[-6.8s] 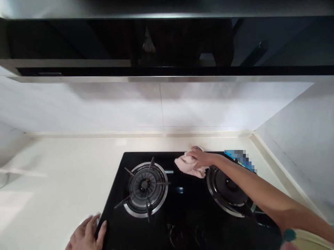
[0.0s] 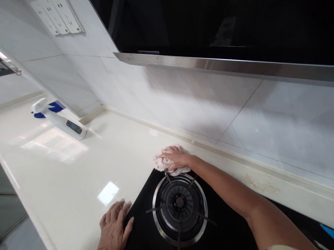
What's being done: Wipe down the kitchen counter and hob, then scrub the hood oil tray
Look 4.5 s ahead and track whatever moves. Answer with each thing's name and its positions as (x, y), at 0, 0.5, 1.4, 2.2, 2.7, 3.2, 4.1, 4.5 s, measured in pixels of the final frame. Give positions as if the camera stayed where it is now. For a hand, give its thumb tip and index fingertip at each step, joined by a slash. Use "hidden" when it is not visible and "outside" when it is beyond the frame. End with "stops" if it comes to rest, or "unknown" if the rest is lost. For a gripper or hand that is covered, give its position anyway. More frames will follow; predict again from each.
pink cleaning cloth: (170, 160) (209, 172) (231, 244) (234, 228) outside outside outside outside
left hand: (129, 218)/(129, 205) (131, 215)/(130, 203) (132, 213)/(131, 202) (134, 212)/(132, 201) (135, 208)/(134, 197) (139, 213)/(136, 193) (134, 212)/(132, 200) (134, 213)/(132, 202)
right hand: (169, 171)/(159, 158) (205, 181)/(201, 159) outside/(219, 221) (232, 233)/(236, 208) outside outside outside outside/(221, 228)

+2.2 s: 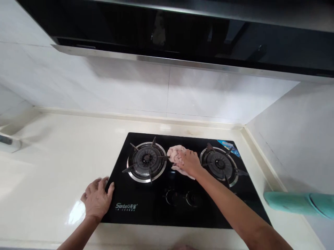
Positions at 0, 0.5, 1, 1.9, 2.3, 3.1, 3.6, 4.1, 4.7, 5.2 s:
pink cleaning cloth: (180, 160) (194, 178) (244, 208) (208, 198) (182, 173) (156, 197) (123, 200) (169, 219) (245, 204) (198, 227)
left hand: (111, 181)/(108, 178) (111, 180)/(108, 176) (116, 181)/(109, 169) (111, 181)/(108, 178) (111, 183)/(108, 179) (112, 185)/(109, 180) (97, 188)/(102, 181) (96, 202)/(100, 191) (100, 198)/(103, 189) (99, 199)/(103, 189)
right hand: (179, 162)/(180, 150) (201, 186)/(194, 173) (248, 213)/(247, 200) (211, 199)/(201, 185) (184, 174)/(174, 163) (150, 208)/(139, 203) (99, 213)/(102, 194) (165, 231)/(162, 212) (241, 196)/(247, 191) (204, 229)/(206, 213)

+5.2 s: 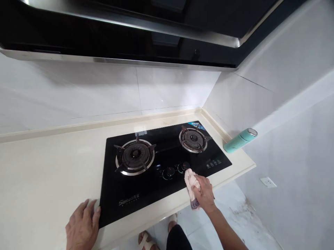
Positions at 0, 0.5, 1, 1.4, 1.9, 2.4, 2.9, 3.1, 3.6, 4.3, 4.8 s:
pink cleaning cloth: (192, 186) (215, 153) (194, 186) (194, 186) (201, 176) (237, 168) (168, 209) (132, 229) outside outside outside
left hand: (98, 208)/(97, 201) (97, 206)/(95, 201) (98, 206)/(95, 200) (97, 206)/(95, 200) (97, 206)/(94, 200) (98, 206)/(96, 200) (100, 211)/(100, 203) (88, 222)/(91, 210) unknown
right hand: (196, 184)/(194, 174) (209, 149)/(212, 144) (190, 190)/(187, 178) (198, 186)/(191, 175) (200, 181)/(193, 171) (237, 166)/(239, 162) (166, 218)/(163, 205) (130, 243)/(124, 227) outside outside unknown

